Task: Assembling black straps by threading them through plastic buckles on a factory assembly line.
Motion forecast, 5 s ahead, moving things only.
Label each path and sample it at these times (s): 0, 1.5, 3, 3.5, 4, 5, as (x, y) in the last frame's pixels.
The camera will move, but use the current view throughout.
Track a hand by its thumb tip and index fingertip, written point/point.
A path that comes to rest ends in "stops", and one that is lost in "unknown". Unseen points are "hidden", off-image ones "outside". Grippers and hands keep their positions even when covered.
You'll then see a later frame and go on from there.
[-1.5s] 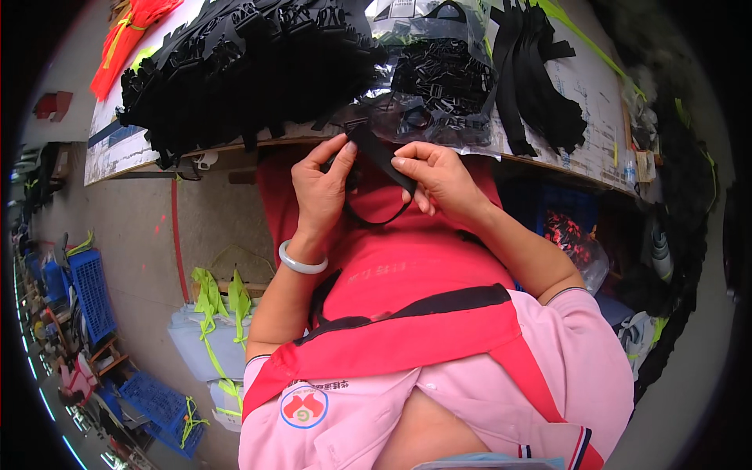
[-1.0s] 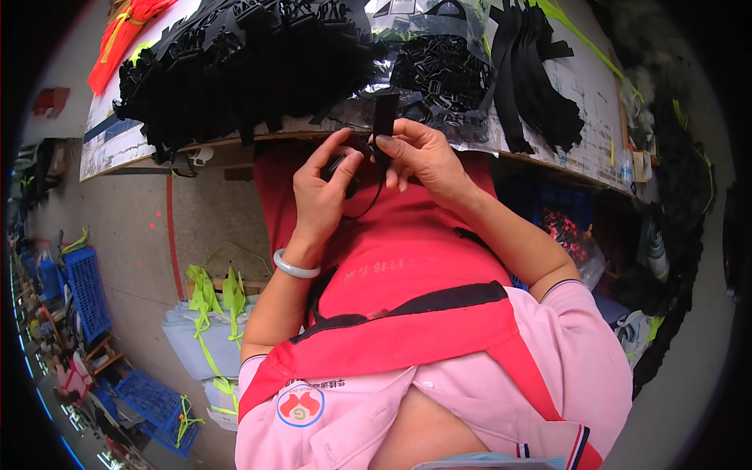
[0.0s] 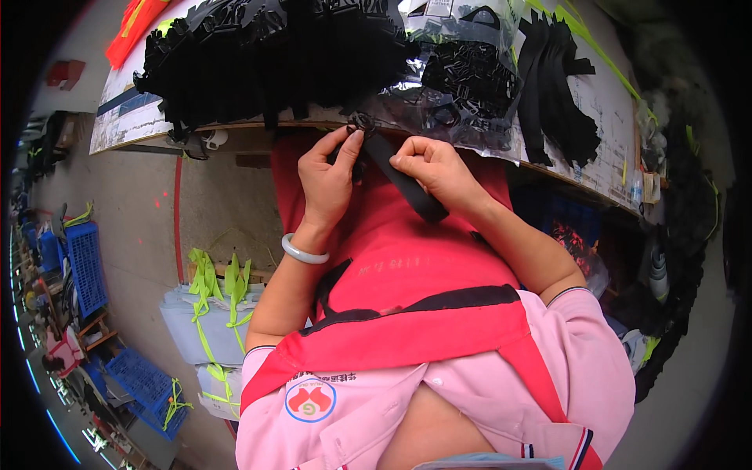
black webbing strap: (409, 188) (262, 99) hidden hidden hidden hidden
black plastic buckle: (361, 122) (258, 61) hidden hidden hidden hidden
black webbing strap: hidden hidden hidden hidden (538, 84) (523, 100)
black plastic buckle: hidden hidden hidden (331, 122) (367, 143) (481, 142)
handful of black buckles: (356, 169) hidden (216, 76) (312, 160) (360, 176) (459, 178)
left hand: (360, 135)/(361, 131) (247, 55)/(253, 49) (194, 53)/(180, 49) (300, 125)/(316, 110) (365, 140)/(374, 140) (481, 152)/(484, 157)
right hand: (394, 157)/(398, 165) (281, 79)/(272, 79) (261, 60)/(249, 61) (348, 126)/(342, 133) (530, 143)/(535, 138) (488, 167)/(479, 169)

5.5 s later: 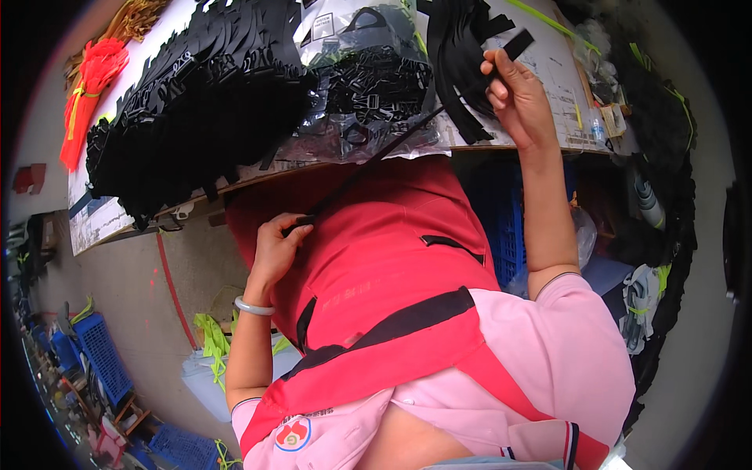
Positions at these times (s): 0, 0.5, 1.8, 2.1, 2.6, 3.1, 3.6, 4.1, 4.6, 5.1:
black webbing strap: (405, 136) (342, 215) (344, 227) (344, 228) (227, 208) (292, 268) (127, 120) hidden hidden hidden
black plastic buckle: (304, 221) (293, 182) (275, 193) (282, 191) (283, 203) (293, 211) (106, 190) hidden hidden hidden
handful of black buckles: (343, 209) (302, 228) hidden (293, 233) (284, 241) (213, 244) (126, 248) (225, 212) (280, 221) (286, 232)
left hand: (307, 222)/(309, 215) (296, 195)/(300, 184) (277, 199)/(278, 193) (283, 200)/(281, 192) (272, 213)/(280, 209) (286, 220)/(295, 214) (108, 210)/(121, 190) (200, 184)/(205, 161) (256, 185)/(279, 175) (271, 199)/(287, 188)
right hand: (497, 56)/(476, 59) (319, 196)/(322, 205) (310, 199)/(319, 206) (295, 195)/(305, 201) (323, 221)/(329, 218) (304, 212)/(313, 216) unknown

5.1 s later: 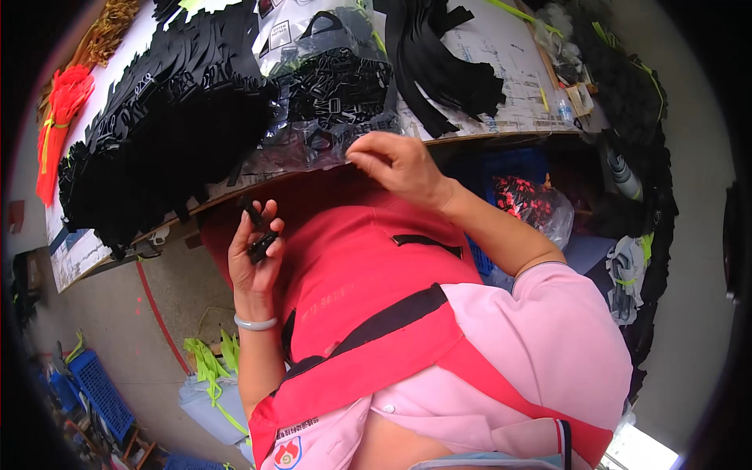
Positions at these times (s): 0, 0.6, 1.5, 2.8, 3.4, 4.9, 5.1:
black webbing strap: hidden (426, 61) (348, 142) (302, 152) (319, 229) hidden hidden
black plastic buckle: (251, 213) (300, 210) (299, 240) (276, 189) (267, 192) (141, 96) (141, 96)
handful of black buckles: (261, 247) (296, 243) hidden hidden hidden (103, 252) (188, 261)
left hand: (242, 214)/(257, 201) (297, 212)/(314, 208) (296, 241)/(293, 235) (260, 198)/(272, 209) (255, 206)/(261, 206) (76, 213)/(77, 194) (154, 234)/(168, 192)
right hand: (357, 159)/(357, 152) (442, 104)/(444, 97) (417, 43)/(397, 47) (307, 160)/(301, 165) (290, 208)/(299, 217) (157, 121)/(155, 126) (207, 228)/(198, 224)

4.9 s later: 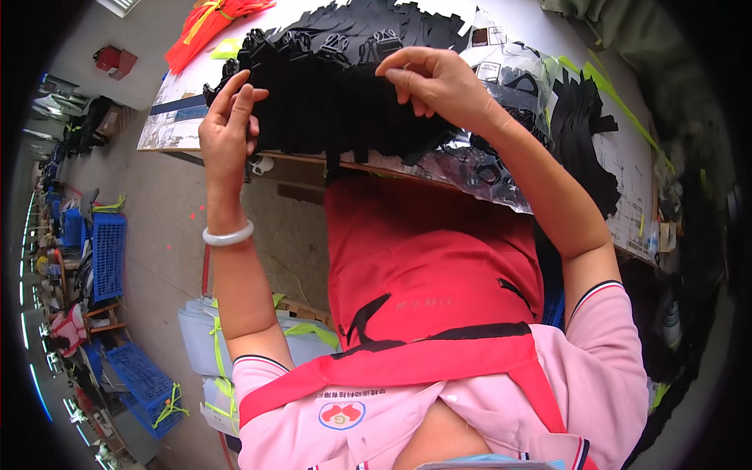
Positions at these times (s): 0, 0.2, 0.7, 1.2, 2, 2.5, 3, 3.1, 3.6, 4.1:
black webbing strap: hidden hidden hidden hidden (567, 149) (527, 162) (519, 171) (518, 171) (518, 166) (445, 242)
black plastic buckle: hidden hidden (408, 184) (426, 206) (438, 216) (477, 198) (449, 211) (440, 219) (432, 225) (421, 185)
handful of black buckles: (250, 139) (339, 200) (386, 227) (410, 234) (424, 244) hidden hidden hidden hidden hidden
left hand: (254, 87)/(254, 75) (333, 158)/(347, 134) (405, 197)/(412, 186) (419, 198)/(430, 198) (437, 217)/(445, 223) (480, 208)/(487, 208) (453, 221)/(460, 220) (442, 228)/(448, 228) (431, 233)/(433, 228) (421, 200)/(429, 202)
right hand: (390, 76)/(380, 77) (376, 185)/(365, 177) (418, 185)/(413, 193) (463, 216)/(461, 211) (580, 188)/(582, 189) (513, 201)/(511, 203) (475, 209)/(466, 205) (495, 194)/(482, 192) (500, 179)/(488, 178) (446, 216)/(442, 223)

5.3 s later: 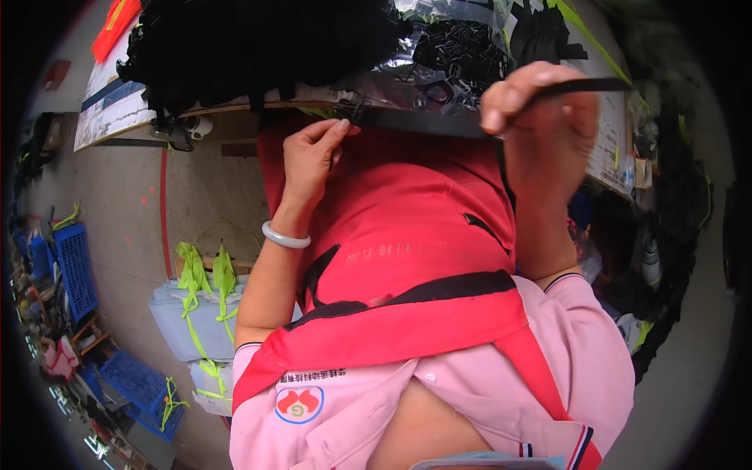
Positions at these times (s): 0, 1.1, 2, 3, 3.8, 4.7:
black webbing strap: (452, 126) (456, 195) (404, 183) (324, 200) (300, 40) hidden
black plastic buckle: (350, 113) (404, 149) (359, 124) (332, 127) (193, 194) outside
left hand: (349, 122)/(355, 125) (400, 149)/(393, 151) (353, 131)/(352, 123) (323, 140)/(330, 140) (185, 193)/(203, 191) (287, 79)/(318, 68)
right hand: (528, 97)/(515, 76) (436, 154)/(430, 156) (379, 141)/(381, 152) (364, 165)/(366, 159) outside (311, 132)/(313, 146)

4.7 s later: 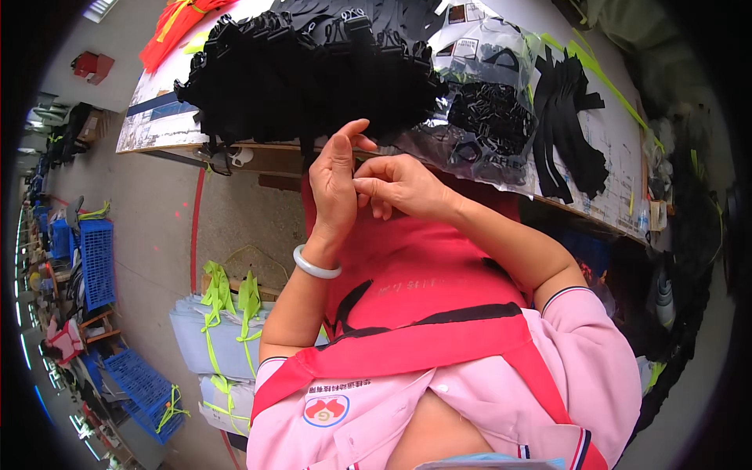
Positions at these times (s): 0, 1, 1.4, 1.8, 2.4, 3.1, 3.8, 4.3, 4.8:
black webbing strap: hidden (549, 143) (541, 143) (519, 157) (414, 217) (409, 190) (466, 222) (421, 227) (419, 228)
black plastic buckle: hidden (435, 213) (495, 180) (438, 221) (397, 168) (394, 183) (379, 179) (380, 176) (379, 189)
left hand: (340, 137)/(365, 126) (433, 221)/(438, 213) (490, 187)/(497, 190) (436, 227)/(439, 221) (398, 181)/(404, 170) (385, 177)/(393, 175) (377, 180)/(381, 183) (379, 186)/(375, 177) (375, 198)/(371, 185)
right hand: (357, 184)/(357, 196) (573, 192)/(576, 186) (511, 210)/(514, 203) (508, 179)/(492, 187) (417, 186)/(414, 200) (410, 185)/(406, 178) (463, 138)/(457, 133) (403, 189)/(406, 196) (390, 194)/(396, 198)

